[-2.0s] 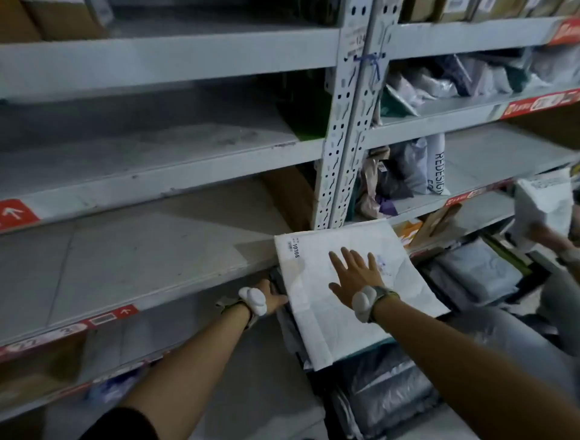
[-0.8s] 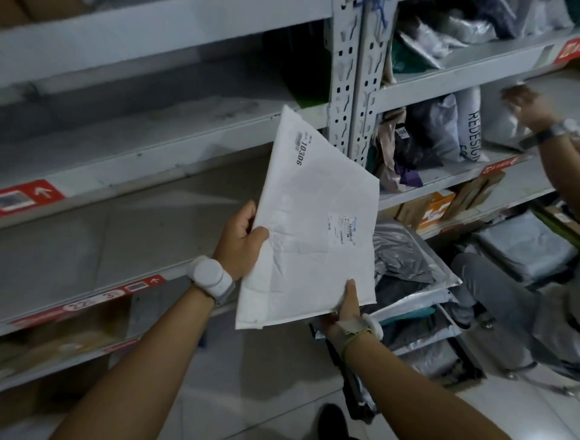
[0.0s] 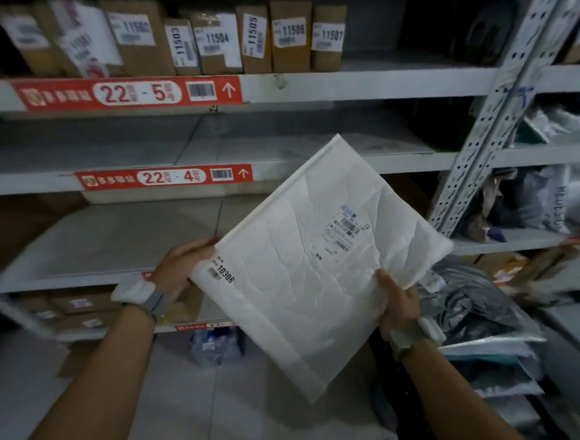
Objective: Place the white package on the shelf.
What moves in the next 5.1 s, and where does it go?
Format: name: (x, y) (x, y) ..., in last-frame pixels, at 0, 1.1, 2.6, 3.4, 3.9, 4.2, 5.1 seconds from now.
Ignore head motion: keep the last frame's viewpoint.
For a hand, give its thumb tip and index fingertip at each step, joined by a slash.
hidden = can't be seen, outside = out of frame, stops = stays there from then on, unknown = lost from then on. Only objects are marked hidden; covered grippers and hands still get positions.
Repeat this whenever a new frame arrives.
white flat padded envelope: (319, 263) (246, 224) (103, 294) (58, 256) (9, 253) outside outside
left hand: (214, 249)/(220, 240) (164, 300)/(166, 258) (21, 314)/(20, 305) outside outside outside outside
right hand: (379, 271)/(384, 265) (305, 199)/(316, 188) (162, 272)/(161, 266) (89, 273)/(109, 254) (52, 260)/(68, 247) (14, 260)/(32, 245) (60, 265)/(79, 252)

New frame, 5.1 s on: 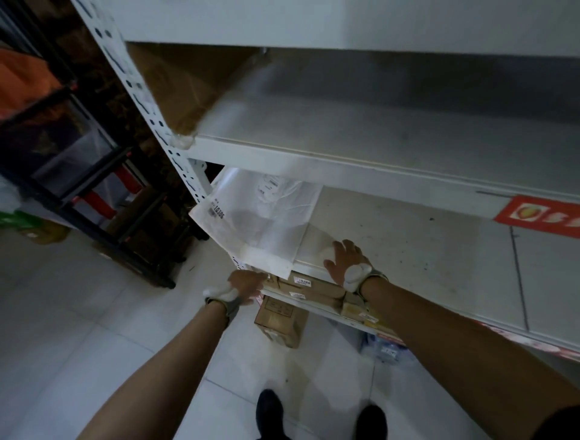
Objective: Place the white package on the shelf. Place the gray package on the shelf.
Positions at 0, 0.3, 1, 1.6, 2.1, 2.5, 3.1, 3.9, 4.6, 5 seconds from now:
left hand: (266, 275)/(264, 281) (335, 299)/(324, 287) (485, 425)/(471, 372) outside outside outside outside outside unknown
right hand: (326, 259)/(337, 241) (365, 280)/(370, 255) (511, 407)/(528, 365) outside outside outside outside outside unknown

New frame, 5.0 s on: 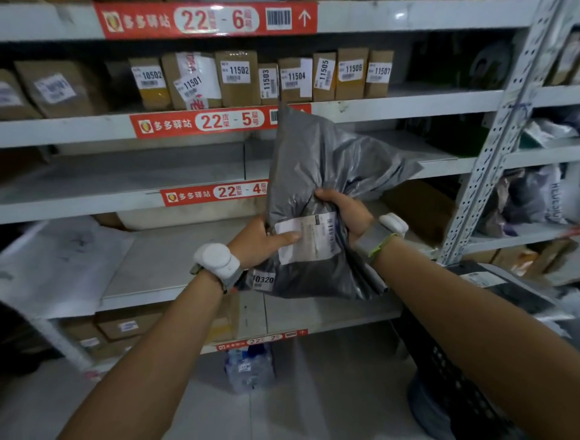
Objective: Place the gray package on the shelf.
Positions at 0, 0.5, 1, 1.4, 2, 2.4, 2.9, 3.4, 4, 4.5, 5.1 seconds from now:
gray plastic mailer bag: (319, 207) (331, 217) (322, 226) (297, 255) (230, 281) (176, 283) (118, 274) (79, 269) (79, 279) (81, 268) (88, 261)
left hand: (300, 231)/(296, 218) (267, 280)/(270, 256) (261, 259)/(264, 245) (255, 272)/(251, 263) (186, 285)/(184, 282) (134, 272)/(130, 285) (83, 279)/(75, 279) (38, 269)/(30, 264) (56, 279)/(61, 293) (62, 277)/(67, 286) (128, 296)/(106, 290)
right hand: (310, 192)/(311, 195) (333, 194)/(326, 200) (334, 198)/(322, 203) (314, 225)/(294, 237) (241, 253)/(232, 257) (188, 257)/(190, 260) (133, 265)/(159, 249) (82, 269)/(117, 247) (98, 275)/(116, 263) (104, 273)/(118, 258) (154, 275)/(170, 264)

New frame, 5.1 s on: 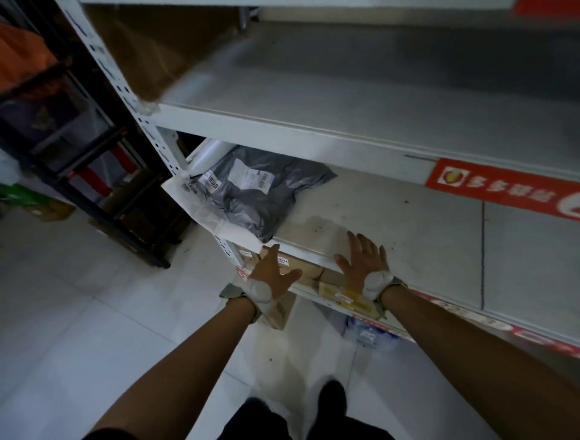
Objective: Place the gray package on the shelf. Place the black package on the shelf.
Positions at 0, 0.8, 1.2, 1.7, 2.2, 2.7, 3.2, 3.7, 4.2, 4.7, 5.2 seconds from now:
left hand: (300, 270)/(276, 244) (428, 398)/(405, 331) outside/(579, 424) outside outside outside outside outside unknown
right hand: (335, 252)/(351, 233) (530, 434)/(568, 394) outside outside outside outside outside outside unknown

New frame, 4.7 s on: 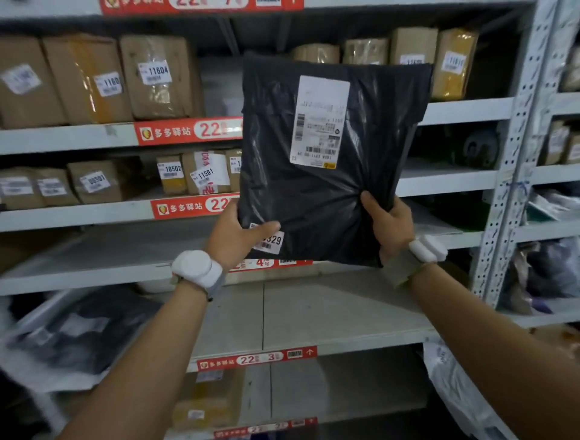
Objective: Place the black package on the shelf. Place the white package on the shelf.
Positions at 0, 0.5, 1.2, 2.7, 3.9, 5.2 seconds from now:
black plastic mailer bag: (324, 163) (316, 168) (233, 354) (113, 335) (115, 331) (115, 331)
left hand: (281, 223)/(265, 204) (251, 268)/(244, 235) (180, 396)/(176, 385) (84, 347)/(81, 350) (120, 362)/(120, 358) (251, 386)/(252, 362)
right hand: (364, 192)/(366, 185) (354, 202)/(356, 197) (268, 348)/(275, 335) (122, 367)/(144, 342) (149, 366)/(159, 339) (302, 398)/(313, 367)

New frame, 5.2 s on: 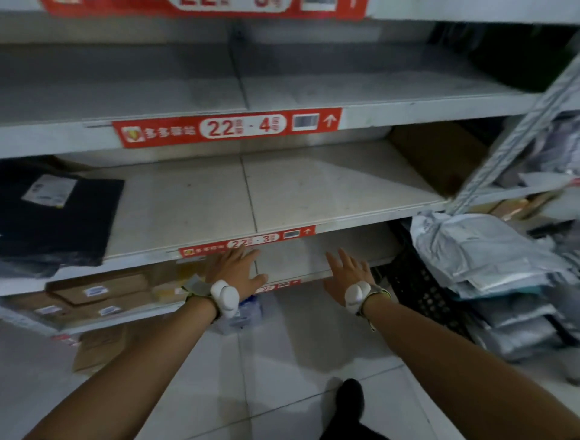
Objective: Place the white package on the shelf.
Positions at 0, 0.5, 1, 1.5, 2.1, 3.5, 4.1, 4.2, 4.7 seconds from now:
grayish-white plastic mailer bag: (480, 249) (480, 249) (494, 243) (494, 243) (486, 235) (440, 162) (452, 100) (452, 102) (386, 191)
left hand: (269, 275)/(259, 248) (405, 264)/(390, 254) (453, 265)/(431, 270) (449, 268)/(446, 277) (458, 233)/(453, 245) (305, 215)/(306, 218) (281, 209)/(286, 210) (283, 210)/(285, 215) (311, 227)/(297, 204)
right hand: (321, 278)/(329, 248) (460, 279)/(476, 269) (478, 267)/(479, 286) (499, 248)/(495, 272) (501, 235)/(505, 245) (504, 130)/(474, 128) (538, 73)/(516, 70) (545, 74)/(511, 73) (436, 166)/(412, 151)

